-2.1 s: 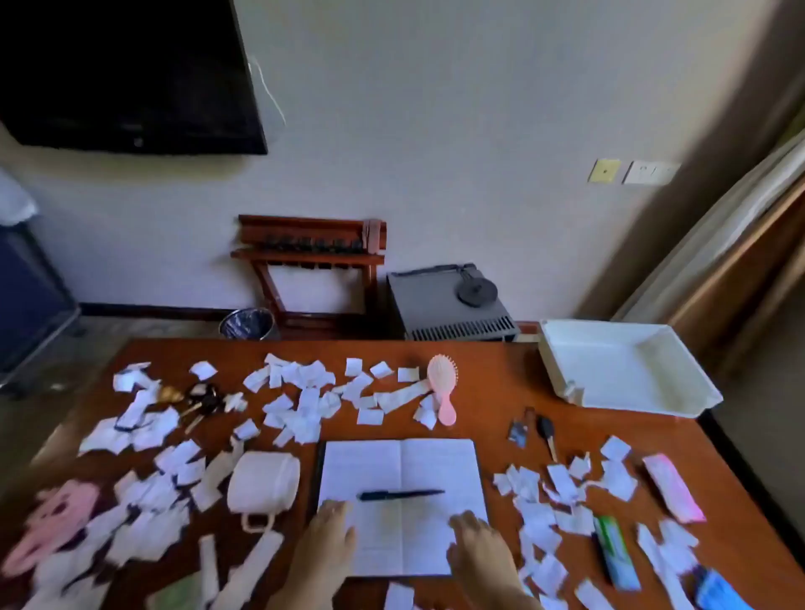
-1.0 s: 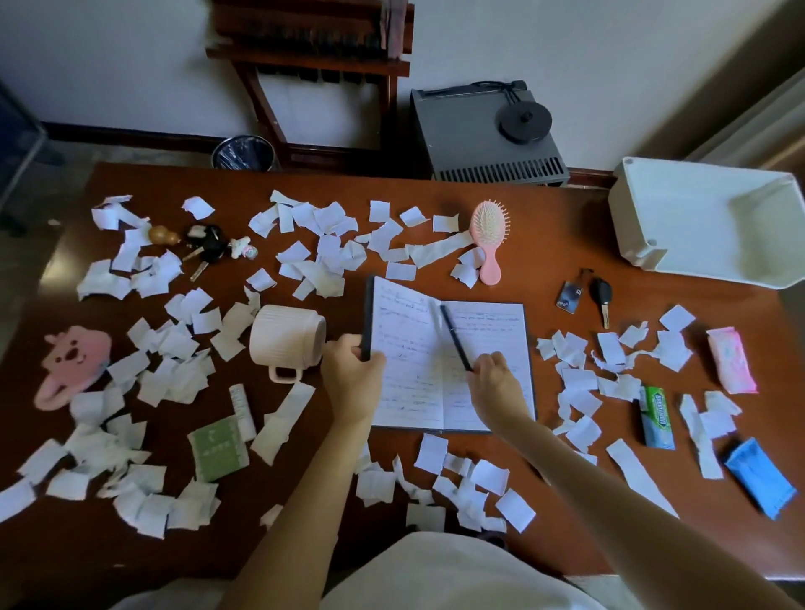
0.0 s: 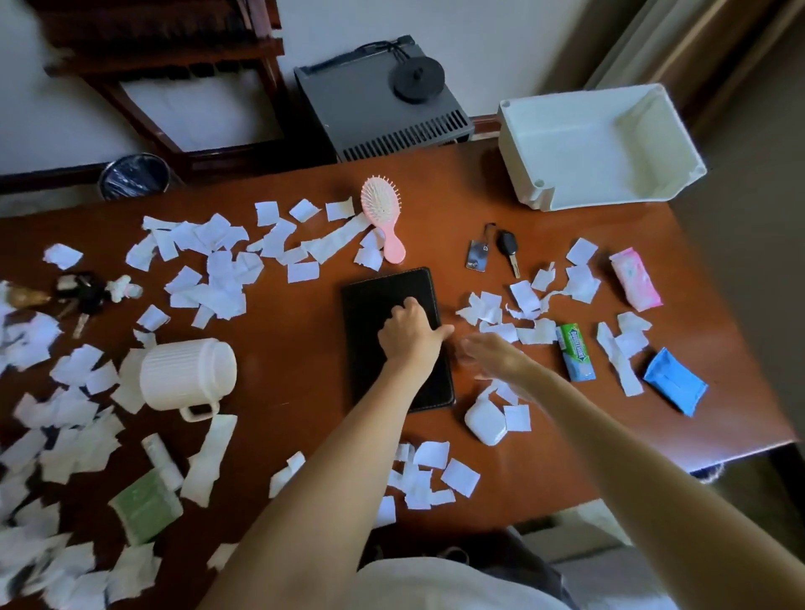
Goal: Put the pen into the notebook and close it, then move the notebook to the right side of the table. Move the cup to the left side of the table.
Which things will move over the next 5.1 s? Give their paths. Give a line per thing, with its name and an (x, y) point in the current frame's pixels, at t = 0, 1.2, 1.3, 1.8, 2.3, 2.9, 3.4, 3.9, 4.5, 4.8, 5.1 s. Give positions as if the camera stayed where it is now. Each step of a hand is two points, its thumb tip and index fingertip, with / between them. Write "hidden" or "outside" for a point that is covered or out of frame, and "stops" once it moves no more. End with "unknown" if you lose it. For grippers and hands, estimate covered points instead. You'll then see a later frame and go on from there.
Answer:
black notebook: (396, 340) (549, 283) (593, 283) (680, 278) (639, 281) (634, 283) (647, 277) stops
pale ribbed mug: (187, 375) (187, 375) (187, 375) (187, 375) (187, 375) (187, 375) (187, 375) (187, 375) (211, 368) (257, 372) (260, 376)
left hand: (447, 322)/(408, 304) (581, 282)/(535, 266) (631, 281)/(583, 268) (703, 278)/(662, 260) (663, 278)/(623, 263) (658, 290)/(621, 277) (558, 310)/(532, 295) (201, 399)/(164, 371) (203, 381)/(195, 358) (247, 407)/(254, 381) (193, 410)/(180, 372)
right hand: (464, 344)/(460, 343) (617, 281)/(600, 275) (665, 276)/(649, 273) (759, 261)/(738, 257) (698, 275)/(700, 264) (691, 274)/(690, 262) (615, 300)/(593, 273) (283, 388)/(263, 363) (239, 383)/(238, 344) (258, 396)/(269, 359) (268, 403)/(266, 353)

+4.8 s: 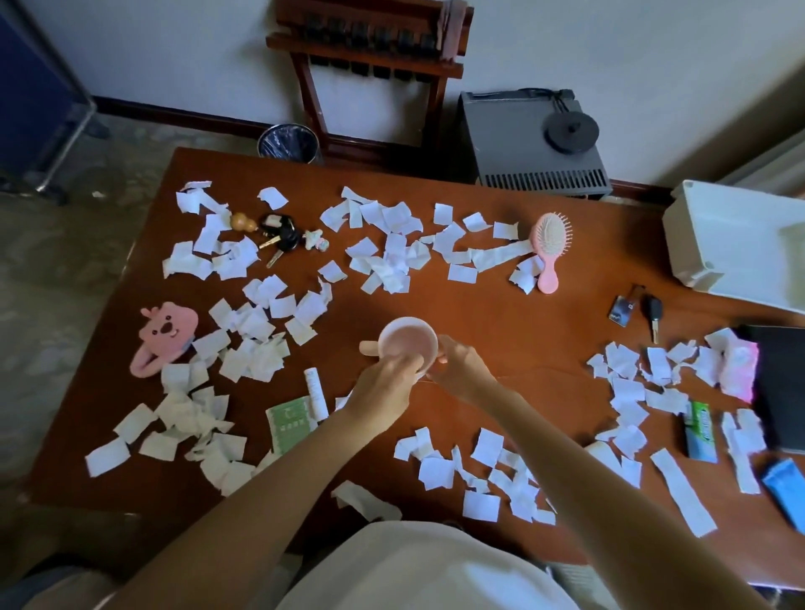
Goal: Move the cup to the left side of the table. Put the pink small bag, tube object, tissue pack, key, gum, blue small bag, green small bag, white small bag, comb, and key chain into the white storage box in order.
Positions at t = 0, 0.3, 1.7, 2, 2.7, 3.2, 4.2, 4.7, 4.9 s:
pale ribbed mug: (407, 346) (405, 350) (142, 295) (162, 298) (161, 295) (161, 295) (161, 295) hidden hidden
pink cartoon plush pouch: (166, 335) (166, 335) (166, 335) (166, 335) (166, 335) (197, 334) (529, 362) (666, 321) (730, 293)
small white tube: (316, 394) (316, 394) hidden hidden hidden (316, 382) (567, 375) (715, 342) (772, 316)
left hand: (410, 372)/(418, 353) (360, 360)/(356, 324) (77, 291)/(81, 280) (98, 299)/(105, 284) (152, 333)/(142, 327) (195, 353)/(163, 323) (535, 395)/(508, 340) (657, 369)/(643, 356) (727, 318)/(708, 276)
right hand: (413, 367)/(424, 338) (415, 375)/(420, 332) (123, 319)/(150, 281) (149, 323)/(174, 281) (243, 335)/(252, 314) (313, 389)/(333, 377) (566, 376)/(573, 387) (710, 337)/(724, 366) (768, 310)/(779, 340)

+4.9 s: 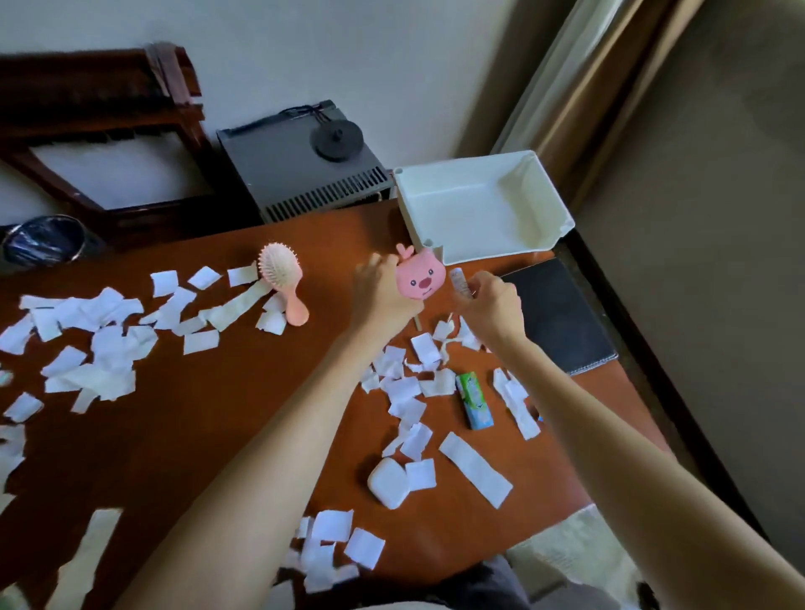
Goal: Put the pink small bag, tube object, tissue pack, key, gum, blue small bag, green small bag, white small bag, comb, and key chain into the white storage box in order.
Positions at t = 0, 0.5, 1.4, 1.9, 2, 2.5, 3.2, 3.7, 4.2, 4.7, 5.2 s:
pink cartoon plush pouch: (419, 274) (470, 207) (440, 195) stops
small white tube: (460, 282) (502, 216) (467, 208) (462, 213) (463, 212) (465, 211) (460, 206) stops
pink tissue pack: (493, 323) (493, 323) (493, 323) (493, 323) (493, 323) (493, 323) (493, 323) (480, 310) (482, 306) (504, 257) (505, 204)
black car key with tag: (408, 297) (408, 297) (408, 297) (408, 297) (408, 297) (408, 297) (408, 297) (404, 291) (413, 303) (458, 237) (480, 179)
left hand: (420, 300)/(398, 265) (467, 221)/(452, 194) (423, 206)/(417, 193) (422, 209)/(418, 195) (421, 213)/(420, 194) (426, 209)/(424, 191) (414, 306)/(396, 306) (411, 297)/(389, 289) (407, 293)/(411, 303) (466, 224)/(455, 232) (473, 168)/(472, 177)
right hand: (457, 277)/(471, 302) (501, 206)/(509, 226) (466, 198)/(472, 211) (463, 200)/(464, 194) (462, 207)/(469, 197) (473, 211)/(468, 199) (479, 311)/(478, 289) (477, 321)/(494, 305) (486, 303)/(490, 304) (511, 246)/(513, 253) (513, 186)/(512, 203)

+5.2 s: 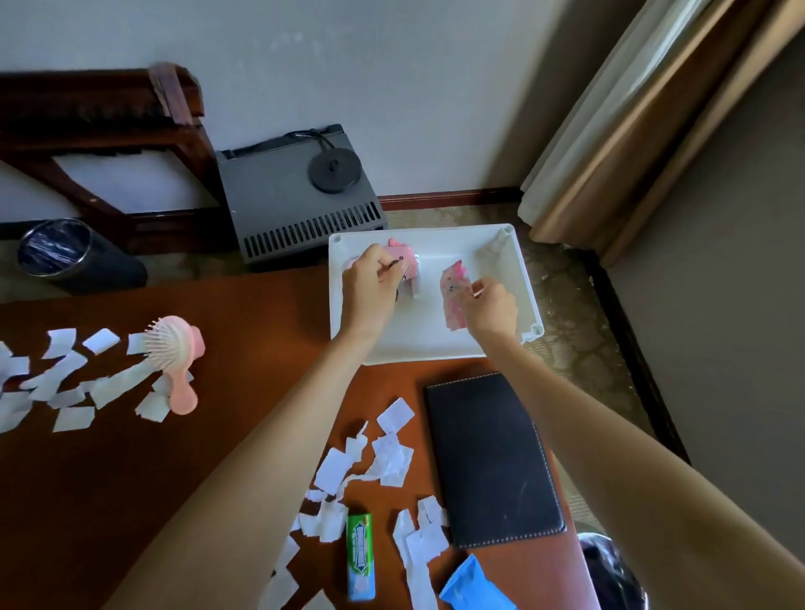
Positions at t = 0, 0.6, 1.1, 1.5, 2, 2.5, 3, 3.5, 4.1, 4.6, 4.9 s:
pink tissue pack: (455, 296) (434, 278) stops
black car key with tag: (399, 279) (404, 273) (424, 291) (463, 283) (457, 269) stops
green gum tin: (360, 556) (360, 556) (360, 556) (360, 556) (360, 556) (360, 556) (360, 556) (360, 556) (371, 528) (385, 541) (386, 523)
left hand: (397, 261)/(393, 273) (404, 262)/(402, 265) (416, 268)/(420, 270) (396, 269)/(407, 280) (415, 274)/(412, 297) (413, 296)/(415, 296) (413, 293)/(412, 293) (356, 393)/(366, 391) (380, 576)/(352, 536) (396, 583)/(372, 550) (397, 563)/(374, 530)
right hand: (464, 277)/(468, 294) (451, 276)/(455, 270) (410, 297)/(418, 281) (463, 276)/(464, 275) (464, 266)/(472, 258) (466, 288)/(468, 284) (479, 279)/(475, 262) (426, 394)/(415, 371) (449, 579)/(451, 568) outside/(485, 567) outside/(481, 568)

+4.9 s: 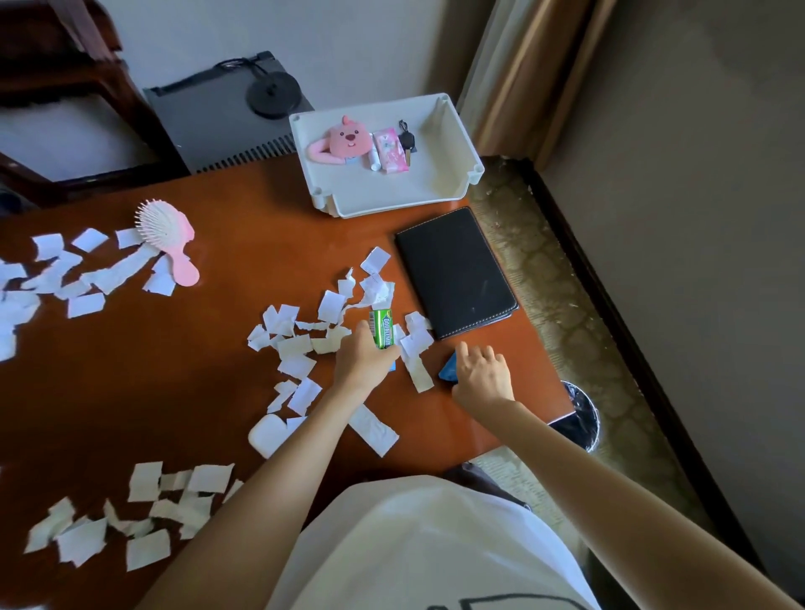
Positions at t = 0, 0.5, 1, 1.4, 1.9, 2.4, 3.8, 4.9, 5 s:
green gum tin: (382, 331) (364, 214) (362, 144) (352, 167) (328, 174) hidden (317, 173) stops
blue packet: (452, 369) (422, 252) (424, 152) (415, 187) (376, 193) (367, 199) (353, 173) stops
left hand: (396, 340)/(374, 329) (385, 220)/(360, 214) (380, 146)/(363, 139) (363, 175)/(347, 171) (340, 190)/(309, 175) (325, 177)/(320, 174) (337, 158)/(328, 147) (348, 182)/(343, 161) (344, 167)/(342, 152)
right hand: (462, 372)/(460, 347) (408, 231)/(408, 237) (413, 136)/(420, 136) (413, 169)/(417, 164) (391, 182)/(388, 177) (373, 201)/(393, 192) (383, 156)/(383, 157) (378, 160)/(385, 150) (383, 162)/(385, 147)

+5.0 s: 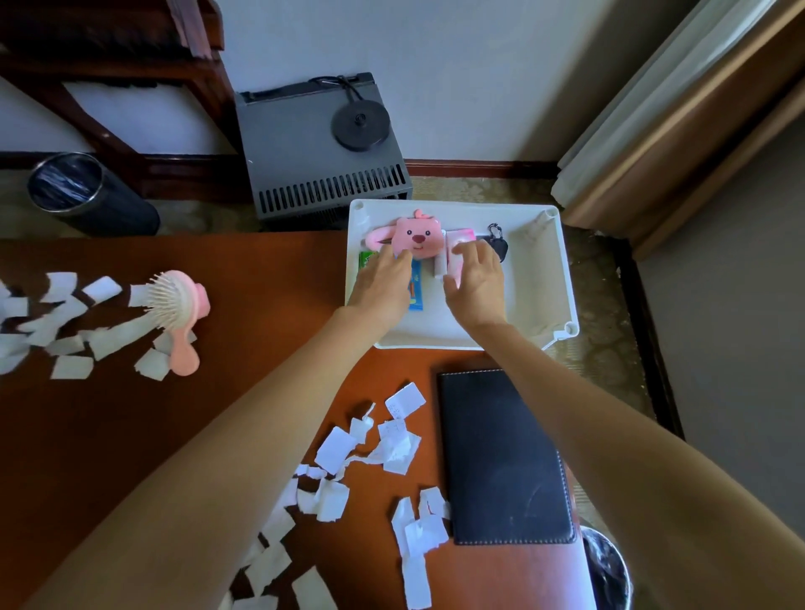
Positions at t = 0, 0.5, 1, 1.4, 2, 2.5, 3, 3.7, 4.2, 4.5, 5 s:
white rounded case: hidden hidden (221, 606) outside outside outside outside (401, 351) (413, 320) (399, 327) (401, 332)
green sachet: hidden hidden outside outside outside outside outside (345, 354) (372, 291) (367, 297) (394, 299)
left hand: (399, 281)/(403, 258) (293, 453)/(300, 436) outside/(212, 572) outside/(193, 590) outside outside outside (322, 328)/(327, 317) (341, 273)/(346, 267) (336, 283)/(347, 276) (365, 283)/(369, 269)
right hand: (451, 278)/(458, 257) (370, 461)/(376, 424) outside/(277, 585) (290, 605)/(288, 552) outside outside outside (406, 350)/(422, 330) (413, 310)/(431, 304) (406, 319)/(412, 321) (428, 300)/(421, 298)

